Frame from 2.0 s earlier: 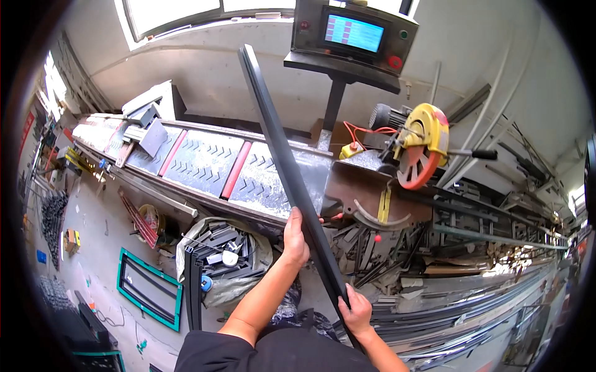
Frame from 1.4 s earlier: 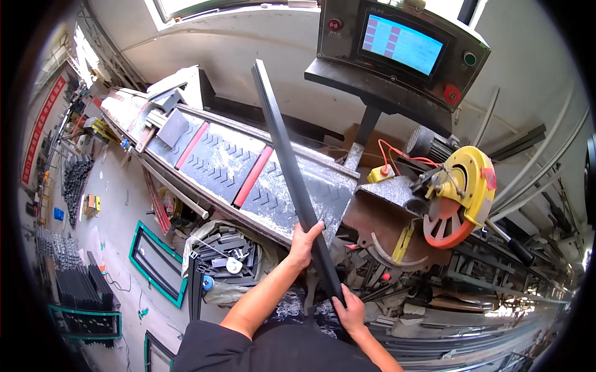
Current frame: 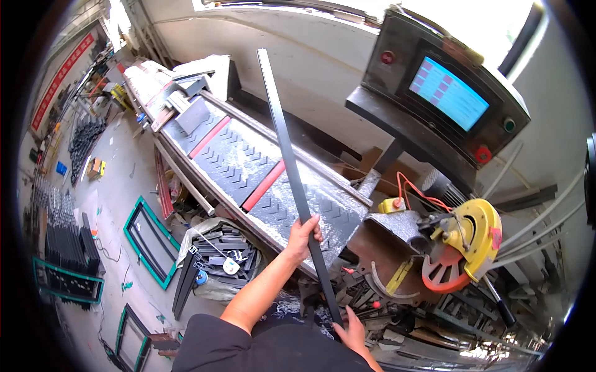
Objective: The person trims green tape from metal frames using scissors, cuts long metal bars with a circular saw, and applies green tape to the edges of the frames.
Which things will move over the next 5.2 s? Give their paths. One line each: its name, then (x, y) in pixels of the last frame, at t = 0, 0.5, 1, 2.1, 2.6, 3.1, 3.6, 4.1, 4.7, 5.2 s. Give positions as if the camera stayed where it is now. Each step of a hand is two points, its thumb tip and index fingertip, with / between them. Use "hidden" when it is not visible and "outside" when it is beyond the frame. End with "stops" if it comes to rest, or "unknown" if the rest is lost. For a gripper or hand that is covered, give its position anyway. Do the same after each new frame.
long dark grey metal bar: (296, 186) (281, 207) (299, 200) (320, 194) (331, 201) stops
yellow circular saw head with lever handle: (470, 240) (470, 240) (470, 240) (470, 240) (470, 246) (448, 268) (427, 275) (417, 266) (423, 267) (434, 271)
left hand: (317, 216)/(315, 220) (288, 201)/(293, 210) (305, 200)/(285, 185) (333, 212)/(341, 206) (352, 227)/(359, 220) (352, 227)/(359, 221) (351, 226)/(358, 218) (348, 220)/(354, 214) (349, 222)/(356, 215) (351, 225)/(357, 218)
right hand: (333, 325)/(347, 309) (372, 320)/(379, 319) (367, 274)/(376, 268) (407, 299)/(413, 296) (491, 307)/(501, 304) (422, 345)/(435, 345) (391, 342)/(394, 349) (384, 335)/(385, 343) (390, 340)/(392, 346) (403, 345)/(408, 351)

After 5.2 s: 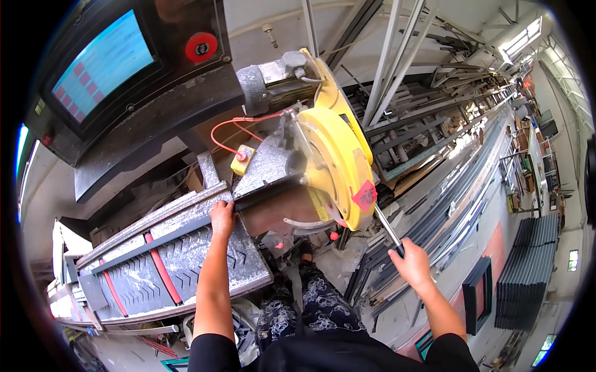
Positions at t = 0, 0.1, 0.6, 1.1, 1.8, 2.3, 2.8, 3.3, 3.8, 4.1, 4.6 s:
long dark grey metal bar: (197, 223) (198, 223) (186, 225) (184, 230) (182, 231) (192, 268) (231, 347) outside outside outside (274, 363)
yellow circular saw head with lever handle: (335, 166) (335, 169) (339, 170) (339, 154) (345, 157) (325, 118) stops
left hand: (235, 215)/(232, 205) (236, 214)/(232, 204) (235, 208)/(237, 202) (237, 211)/(238, 203) (241, 209)/(242, 201) (261, 258)/(255, 254) (328, 294)/(313, 285) (308, 349)/(292, 350) (289, 366)/(282, 369) (273, 361)/(267, 364) (273, 355)/(266, 358)
right hand: (390, 252)/(401, 249) (386, 253)/(396, 251) (367, 249)/(376, 248) (396, 245)/(406, 239) (396, 246)/(406, 240) (431, 126)/(448, 118) (334, 279)/(312, 262) (310, 323)/(298, 320) (268, 370)/(269, 369) (257, 366)/(255, 363) (221, 355)/(223, 342)

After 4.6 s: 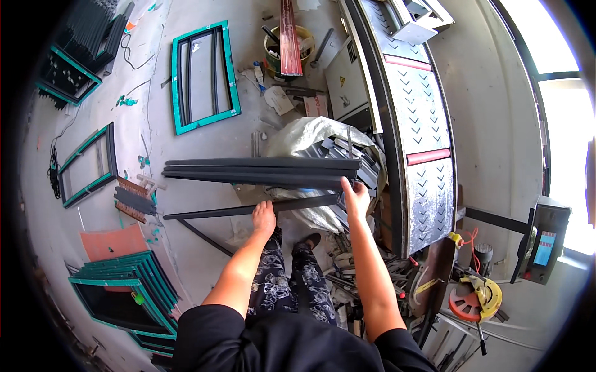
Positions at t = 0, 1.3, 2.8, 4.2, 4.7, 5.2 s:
long dark grey metal bar: (259, 179) (222, 206) (420, 193) (425, 186) (428, 196) (428, 195)
yellow circular saw head with lever handle: (481, 298) (481, 298) (481, 298) (480, 301) (475, 303) (437, 302)
left hand: (273, 215)/(270, 205) (253, 212)/(253, 216) (435, 199)/(441, 183) (432, 213)/(439, 211) (431, 228)/(438, 227) (432, 231)/(439, 230)
right hand: (342, 180)/(350, 186) (344, 287)/(352, 273) (416, 278)/(422, 272) (483, 340)/(481, 339) (470, 343)/(469, 343) (404, 333)/(401, 337)

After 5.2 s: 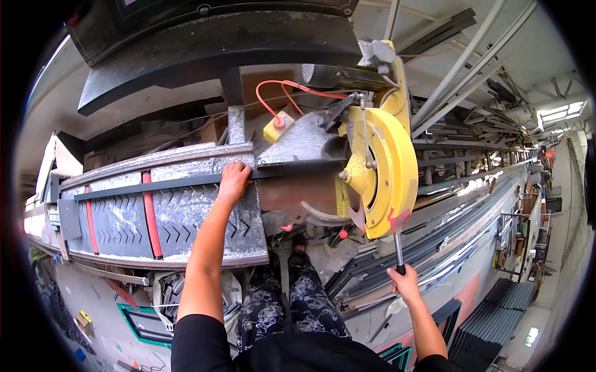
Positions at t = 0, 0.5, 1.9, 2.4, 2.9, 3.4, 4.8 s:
long dark grey metal bar: (207, 179) (208, 179) (179, 188) (186, 249) (210, 350) outside (228, 358)
yellow circular saw head with lever handle: (380, 170) (370, 175) (407, 120) (397, 122) stops
left hand: (250, 183)/(249, 171) (249, 182)/(248, 172) (256, 179)/(257, 175) (273, 256)/(270, 249) (296, 322)/(291, 321) (244, 359)/(237, 363) (229, 333)/(221, 333)
right hand: (388, 269)/(392, 273) (368, 261)/(372, 265) (493, 200)/(495, 198) (350, 278)/(347, 254) (366, 277)/(364, 275) (227, 365)/(227, 365) (191, 343)/(191, 341)

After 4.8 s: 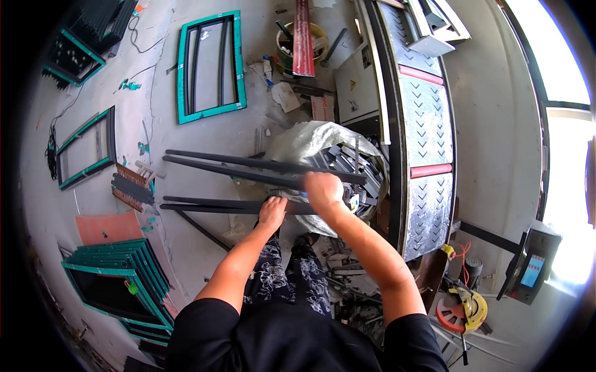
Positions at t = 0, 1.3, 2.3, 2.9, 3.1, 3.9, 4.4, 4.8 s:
long dark grey metal bar: (248, 210) (272, 223) stops
long dark grey metal bar: (259, 177) (394, 210) (411, 171) (420, 195) (415, 188) (420, 192) stops
yellow circular saw head with lever handle: (466, 310) (466, 310) (466, 310) (466, 310) (466, 310) (462, 316) (436, 313) (420, 300)
left hand: (285, 213)/(285, 203) (400, 291)/(403, 289) (422, 210)/(423, 209) (431, 227)/(436, 227) (429, 224)/(435, 223) (425, 244)/(430, 242) (425, 242)/(429, 241) (425, 237)/(430, 237)
right hand: (313, 185)/(313, 184) (375, 334)/(378, 338) (415, 278)/(419, 277) (432, 260)/(433, 259) (431, 282)/(434, 281) (466, 353)/(461, 354) (410, 348)/(406, 351) (384, 331)/(379, 336)

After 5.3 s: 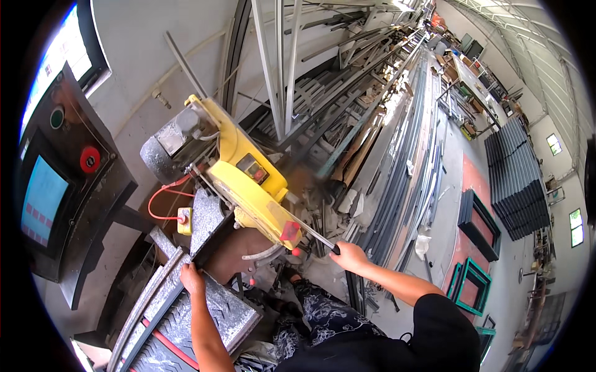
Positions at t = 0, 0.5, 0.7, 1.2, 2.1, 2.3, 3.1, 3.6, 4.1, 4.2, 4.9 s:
long dark grey metal bar: (174, 295) (174, 292) (176, 293) (177, 293) (188, 306) (204, 316) outside outside outside outside outside
yellow circular saw head with lever handle: (253, 203) (252, 200) (255, 203) (247, 186) (243, 176) (227, 152) (222, 163) stops
left hand: (200, 271)/(194, 268) (199, 271)/(193, 270) (201, 270)/(196, 268) (201, 269)/(195, 268) (216, 283)/(209, 277) (236, 299)/(229, 295) (327, 313)/(321, 315) outside outside outside outside
right hand: (330, 255)/(338, 252) (331, 252)/(340, 249) (327, 253)/(335, 251) (340, 237)/(349, 230) (335, 222)/(344, 209) (294, 134)/(320, 136) (349, 258)/(337, 257) outside outside outside outside

